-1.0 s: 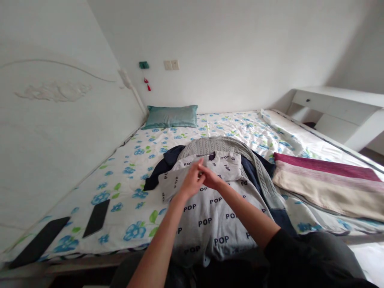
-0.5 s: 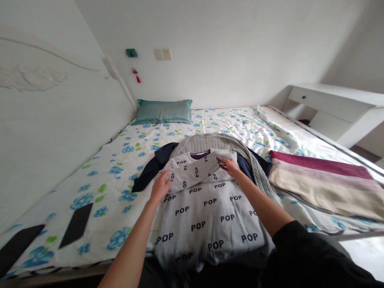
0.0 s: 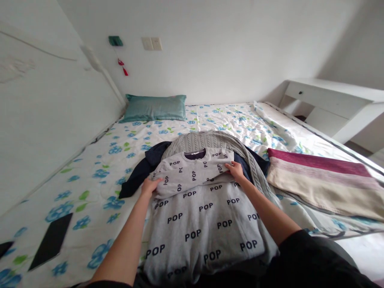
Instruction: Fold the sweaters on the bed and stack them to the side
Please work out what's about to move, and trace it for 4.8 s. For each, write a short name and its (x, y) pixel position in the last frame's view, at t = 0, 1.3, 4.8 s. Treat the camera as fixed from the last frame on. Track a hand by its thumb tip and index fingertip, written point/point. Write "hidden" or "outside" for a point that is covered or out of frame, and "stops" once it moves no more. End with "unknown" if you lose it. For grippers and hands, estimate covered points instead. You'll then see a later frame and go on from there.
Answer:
light grey POP print sweater: (202, 212) (207, 215) (211, 234)
left hand: (163, 177)/(155, 175) (163, 165)/(159, 163) (155, 244)/(152, 225)
right hand: (225, 165)/(226, 165) (227, 157)/(228, 153) unknown

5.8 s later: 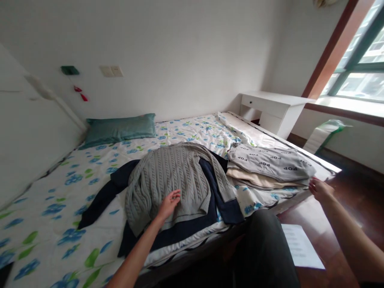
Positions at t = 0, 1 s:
grey cable-knit sweater: (173, 179) (160, 195)
left hand: (181, 198)/(180, 192) (138, 231)/(145, 229)
right hand: (308, 175)/(310, 175) (207, 215)/(209, 210)

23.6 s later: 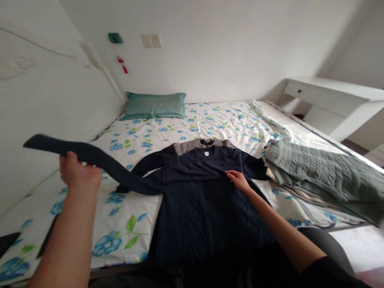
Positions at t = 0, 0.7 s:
right hand: (227, 174)/(224, 173) (236, 169)/(238, 166)

